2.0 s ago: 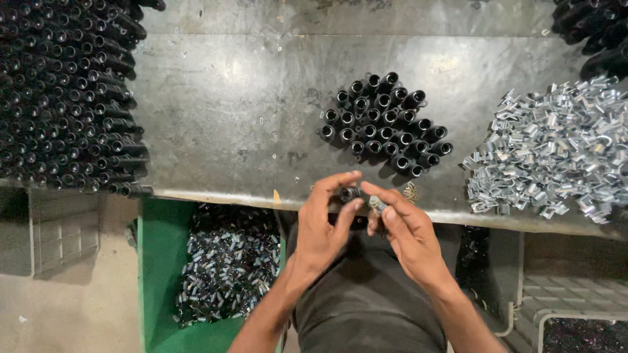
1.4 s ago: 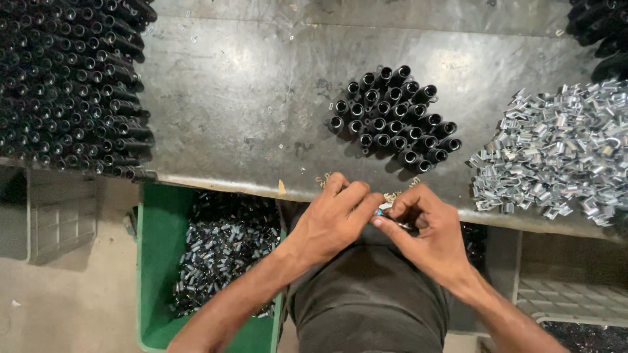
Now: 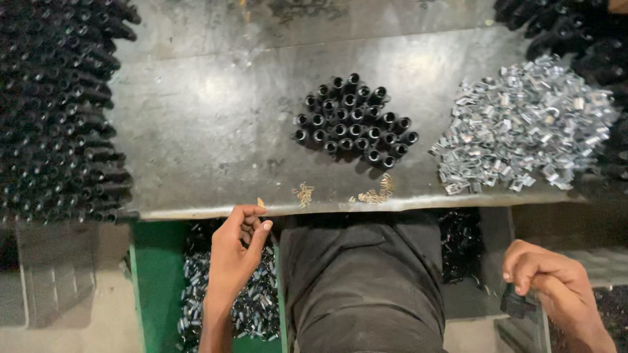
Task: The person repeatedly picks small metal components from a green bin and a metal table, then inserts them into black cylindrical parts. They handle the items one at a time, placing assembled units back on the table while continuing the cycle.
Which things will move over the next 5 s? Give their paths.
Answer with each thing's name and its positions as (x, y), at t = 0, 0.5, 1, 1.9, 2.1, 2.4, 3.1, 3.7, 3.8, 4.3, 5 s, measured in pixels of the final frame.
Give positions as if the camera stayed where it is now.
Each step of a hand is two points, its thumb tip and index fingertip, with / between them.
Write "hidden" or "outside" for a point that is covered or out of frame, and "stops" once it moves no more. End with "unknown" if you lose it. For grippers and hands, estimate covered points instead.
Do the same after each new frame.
bunch of lock cylinders with keys: hidden hidden hidden hidden hidden hidden hidden hidden hidden (256, 273) (212, 292)
left hand: (266, 226)/(260, 214) (211, 266)/(200, 250) (156, 290)/(142, 274) (214, 279)/(212, 283) (190, 240)/(190, 242) (190, 229)/(160, 262) (238, 241)/(228, 263) (238, 240)/(237, 255) (238, 241)/(236, 257) (231, 255)/(232, 250) (211, 299)/(194, 279)
right hand: (531, 286)/(523, 291) (472, 183)/(458, 183) (400, 126)/(390, 131) (277, 257)/(262, 257) (241, 261)/(231, 259) (224, 235)/(210, 207) (207, 221)/(212, 194) (230, 238)/(226, 205) (230, 241)/(224, 207) (227, 275)/(200, 243) (224, 299)/(197, 269)

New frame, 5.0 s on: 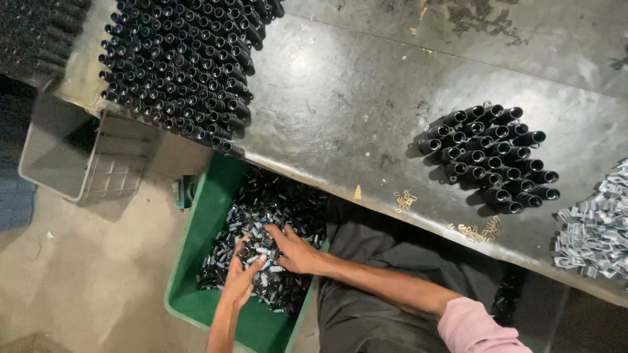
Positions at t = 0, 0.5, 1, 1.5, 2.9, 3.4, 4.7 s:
bunch of lock cylinders with keys: (258, 251) (282, 196) (337, 125) (351, 121) stops
left hand: (265, 257)/(254, 232) (284, 216)/(276, 170) (325, 141)/(317, 100) (306, 114)/(304, 90) (487, 247)/(519, 209) (451, 209)/(468, 180) (431, 198)/(432, 191)
right hand: (277, 262)/(266, 225) (304, 227)/(311, 170) (359, 139)/(365, 114) (301, 235)/(299, 222) (504, 290)/(488, 280) outside (459, 217)/(465, 210)

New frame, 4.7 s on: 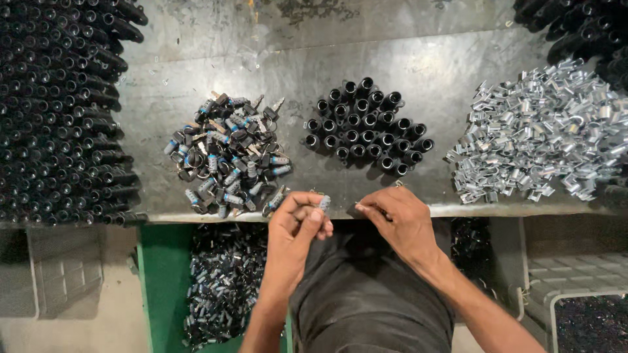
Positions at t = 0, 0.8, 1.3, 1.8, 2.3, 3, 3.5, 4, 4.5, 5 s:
lock cylinder with key: (320, 206) (359, 233) (349, 227) (340, 222) (354, 219) (378, 206) hidden hidden hidden hidden
black tubular lock housing: (342, 154) (342, 154) (342, 154) (342, 154) (342, 154) (348, 192) (382, 234) hidden hidden hidden
lock cylinder with key: (275, 200) (275, 200) (275, 200) (275, 200) (275, 200) (275, 200) (275, 200) (275, 200) (275, 200) (260, 205)
left hand: (320, 210)/(322, 200) (359, 239)/(361, 214) (334, 224)/(330, 198) (345, 232)/(341, 213) (348, 227)/(350, 218) (350, 199)/(337, 187) (347, 228)/(363, 211) (342, 240)/(349, 228) (332, 230)/(322, 210) (261, 209)/(257, 198)
right hand: (364, 209)/(366, 201) (395, 208)/(394, 199) (391, 205)/(393, 199) (391, 227)/(388, 218) (368, 222)/(373, 217) (391, 218)/(371, 197) (371, 239)/(372, 225) (357, 243)/(362, 236) (437, 278)/(427, 251) (300, 224)/(301, 213)

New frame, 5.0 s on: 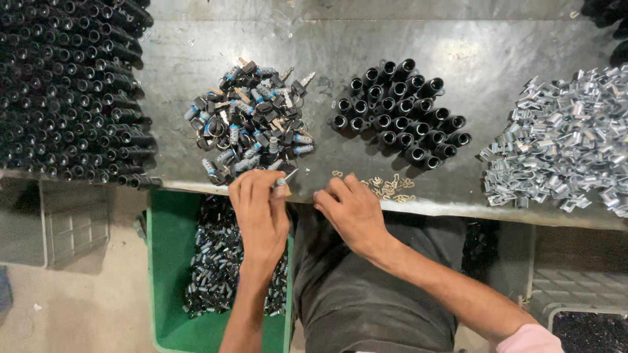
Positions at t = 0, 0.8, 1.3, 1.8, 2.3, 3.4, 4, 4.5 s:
lock cylinder with key: (281, 182) (349, 211) (388, 210) (382, 192) hidden hidden hidden hidden
black tubular lock housing: (339, 123) (339, 123) (339, 123) (358, 181) (395, 221) hidden hidden hidden
lock cylinder with key: (300, 149) (300, 149) (300, 149) (300, 149) (300, 149) (310, 149) (349, 202) (358, 201)
left hand: (281, 186)/(279, 175) (338, 209)/(347, 206) (355, 190)/(355, 182) (360, 187)/(367, 163) (358, 207)/(371, 188) (307, 157)/(304, 145) (337, 202)/(349, 200) (351, 207)/(356, 200)
right hand: (317, 208)/(320, 197) (363, 215)/(370, 206) (396, 211)/(384, 204) (389, 203)/(381, 181) (375, 218)/(374, 204) (334, 207)/(332, 198) (368, 202)/(363, 192) (367, 209)/(374, 204)

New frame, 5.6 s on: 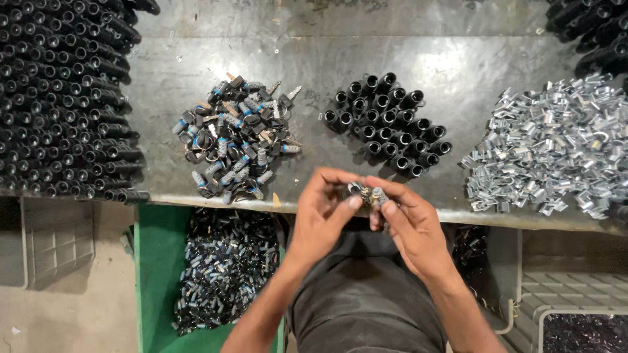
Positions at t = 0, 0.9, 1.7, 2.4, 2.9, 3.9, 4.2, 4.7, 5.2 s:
black tubular lock housing: (355, 190) (443, 248) hidden hidden hidden hidden hidden hidden hidden
lock cylinder with key: (289, 149) (289, 149) (295, 140) (326, 203) (350, 204) (360, 196) hidden hidden hidden
black tubular lock housing: (331, 117) (331, 117) (331, 117) (331, 117) (331, 117) (346, 200) (391, 215) (399, 235) hidden
left hand: (354, 197)/(350, 179) (408, 253)/(415, 214) (288, 147)/(290, 138) (320, 205)/(330, 199) (344, 209)/(348, 201) (354, 203)/(370, 184) (352, 208)/(368, 193) (345, 239)/(350, 193) (288, 155)/(279, 144)
right hand: (386, 207)/(372, 186) (417, 252)/(430, 238) (334, 230)/(330, 210) (344, 206)/(349, 200) (364, 212)/(372, 203) (369, 210)/(369, 192) (362, 214)/(377, 209) (408, 227)/(405, 231) (343, 233)/(335, 215)

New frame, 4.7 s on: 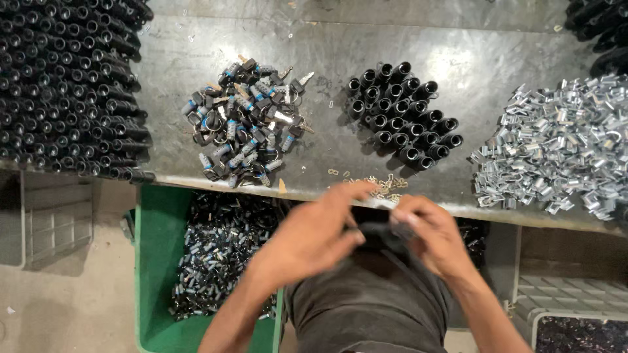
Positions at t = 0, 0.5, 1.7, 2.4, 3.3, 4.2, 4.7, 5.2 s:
lock cylinder with key: (289, 140) (291, 138) (334, 199) (387, 203) hidden hidden hidden hidden
black tubular lock housing: (384, 137) (384, 137) (384, 137) (384, 137) (405, 214) hidden hidden hidden
lock cylinder with key: hidden hidden hidden hidden hidden hidden (268, 151) (322, 200)
left hand: (351, 231)/(357, 185) (294, 147)/(286, 136) (323, 201)/(333, 197) (375, 200)/(369, 196) (371, 199)/(385, 187) (277, 170)/(275, 164) (263, 148)/(269, 146) (316, 199)/(325, 189)
right hand: (411, 222)/(408, 226) (347, 227)/(340, 208) (352, 203)/(352, 192) (393, 204)/(381, 194) (386, 211)/(388, 198) (347, 228)/(346, 202) (329, 210)/(325, 195) (347, 195)/(344, 187)

